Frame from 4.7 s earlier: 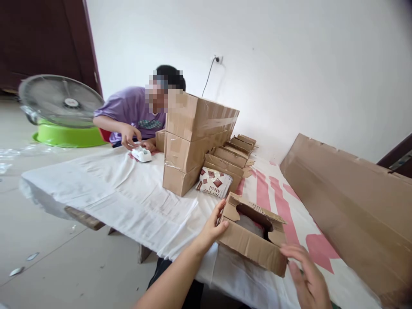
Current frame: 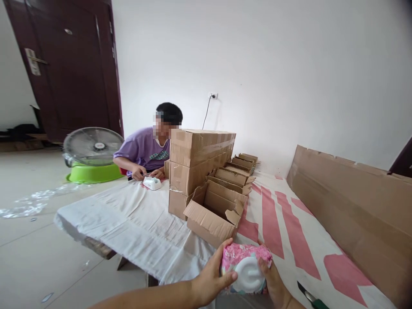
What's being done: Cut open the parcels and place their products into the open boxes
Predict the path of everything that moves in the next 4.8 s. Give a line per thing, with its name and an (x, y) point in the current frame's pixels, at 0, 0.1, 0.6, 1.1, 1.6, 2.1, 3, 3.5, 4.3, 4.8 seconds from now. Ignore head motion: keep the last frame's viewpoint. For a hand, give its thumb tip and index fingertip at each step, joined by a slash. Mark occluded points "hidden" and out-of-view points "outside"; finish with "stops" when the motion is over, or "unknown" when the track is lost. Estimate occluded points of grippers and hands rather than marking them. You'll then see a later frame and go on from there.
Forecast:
small cardboard box with tabbed flaps: (216, 214) (216, 214) (216, 207) (224, 201) (219, 204) stops
pink wet wipes pack: (246, 267) (238, 265) (226, 262) (226, 261) (226, 260) (226, 262) stops
left hand: (235, 277)/(232, 241) (225, 281)/(223, 240) (199, 245)/(201, 239) (212, 220)/(209, 227) (208, 220)/(206, 229) (208, 226)/(210, 229) stops
right hand: (260, 257)/(255, 243) (252, 252)/(247, 237) (243, 246)/(238, 239) (242, 248)/(238, 247) stops

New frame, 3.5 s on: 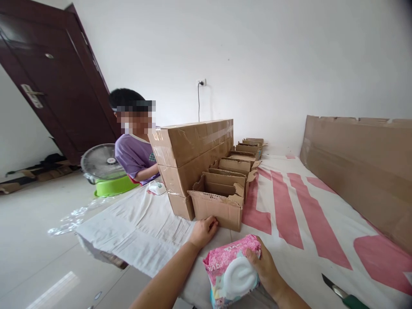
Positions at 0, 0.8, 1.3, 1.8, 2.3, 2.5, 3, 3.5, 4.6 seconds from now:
pink wet wipes pack: (233, 271) (233, 270) (233, 270) (233, 269) (233, 269) (233, 269) (232, 269) (243, 245) hidden
left hand: (215, 223)/(216, 226) (215, 224)/(216, 227) (215, 223)/(216, 227) (215, 223)/(216, 227) (214, 223)/(215, 226) (214, 223)/(215, 227) (215, 223)/(215, 227) (231, 262)/(227, 234) unknown
right hand: (247, 248)/(246, 245) (248, 247)/(246, 246) (248, 248)/(246, 244) (248, 248)/(246, 245) (248, 248)/(246, 245) (247, 248)/(245, 244) (248, 249)/(245, 244) (257, 236)/(258, 230) (243, 258)/(242, 243)

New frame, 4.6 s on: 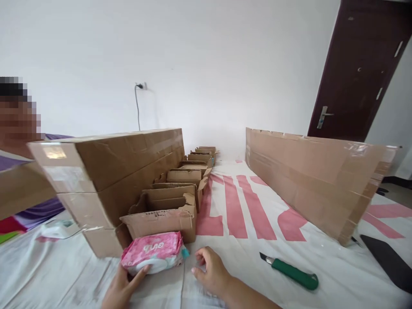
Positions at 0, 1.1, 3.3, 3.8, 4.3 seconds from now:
pink wet wipes pack: hidden (159, 251) (150, 253) stops
small parcel wrapped in clear tape: hidden (52, 284) (204, 274) (196, 285) (201, 285)
right hand: (195, 274)/(194, 258) (198, 272)/(192, 270) unknown

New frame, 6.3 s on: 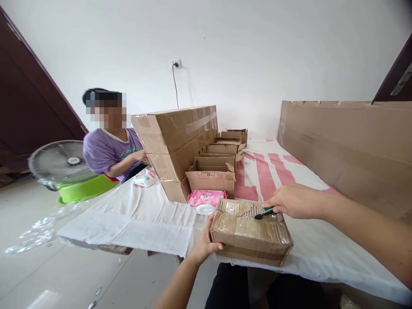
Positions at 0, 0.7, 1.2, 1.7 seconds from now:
green utility knife: (270, 211) (298, 205) (312, 235) hidden
right hand: (274, 206)/(272, 213) (304, 203)/(294, 205) (304, 222)/(298, 219) (271, 212)/(272, 220)

